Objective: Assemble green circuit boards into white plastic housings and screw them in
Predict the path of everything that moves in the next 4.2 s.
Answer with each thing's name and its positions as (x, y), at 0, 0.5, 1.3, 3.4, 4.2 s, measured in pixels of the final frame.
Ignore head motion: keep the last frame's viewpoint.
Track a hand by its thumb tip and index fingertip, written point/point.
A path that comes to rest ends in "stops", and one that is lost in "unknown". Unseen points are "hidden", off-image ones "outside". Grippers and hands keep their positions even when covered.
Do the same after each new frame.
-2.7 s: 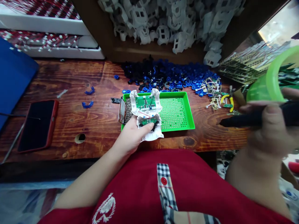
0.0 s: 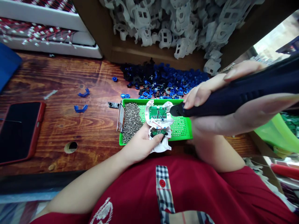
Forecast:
dark electric screwdriver: (248, 90) (256, 96) (249, 85) (237, 123) (254, 102)

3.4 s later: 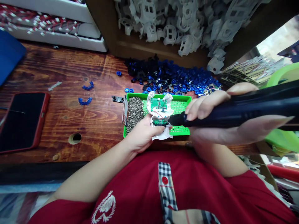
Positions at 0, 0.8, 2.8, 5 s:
white plastic housing with wired circuit boards: (160, 115) (159, 114) (158, 115) (164, 124)
dark electric screwdriver: (248, 108) (259, 96) (249, 103) hidden

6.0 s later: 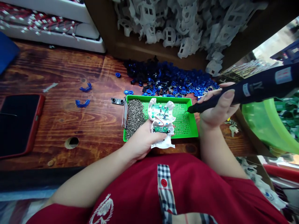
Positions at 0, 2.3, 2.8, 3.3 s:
dark electric screwdriver: (245, 91) (235, 132) (241, 126) (246, 121)
left hand: (171, 137)/(170, 120) (170, 136)/(168, 116) (166, 134)/(164, 115) (169, 134)/(165, 117)
right hand: (232, 92)/(221, 87) (215, 125)/(220, 116) unknown

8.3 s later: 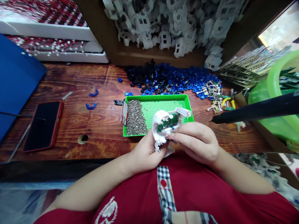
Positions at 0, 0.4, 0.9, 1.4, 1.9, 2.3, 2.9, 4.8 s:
white plastic housing with wired circuit boards: (167, 127) (167, 127) (169, 128) (169, 129) (171, 130) (177, 135) (182, 140) hidden
right hand: (178, 142)/(171, 136) (178, 142)/(172, 137) (178, 146)/(168, 139) (177, 142)/(173, 139) (178, 139)/(177, 137) (182, 141)/(186, 140) (187, 140)/(187, 124) unknown

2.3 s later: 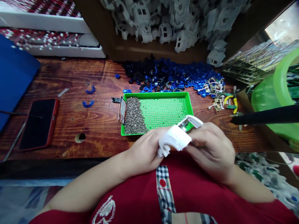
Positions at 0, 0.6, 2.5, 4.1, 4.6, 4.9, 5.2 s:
white plastic housing with wired circuit boards: (177, 136) (182, 141) hidden hidden hidden hidden hidden
white plastic housing: hidden hidden hidden hidden (126, 83) (149, 137) (167, 171)
right hand: (182, 142)/(186, 141) (188, 140)/(187, 124) unknown

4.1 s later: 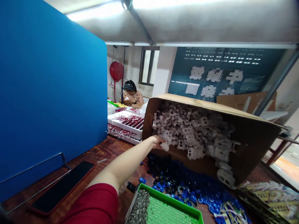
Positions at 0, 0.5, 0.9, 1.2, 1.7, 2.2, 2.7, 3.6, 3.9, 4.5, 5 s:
white plastic housing: hidden (159, 183) outside outside outside (169, 208) (171, 218) outside outside outside outside
green circuit board: hidden hidden hidden outside outside (182, 208) (183, 219) (179, 219) (179, 220) (178, 215) (176, 211)

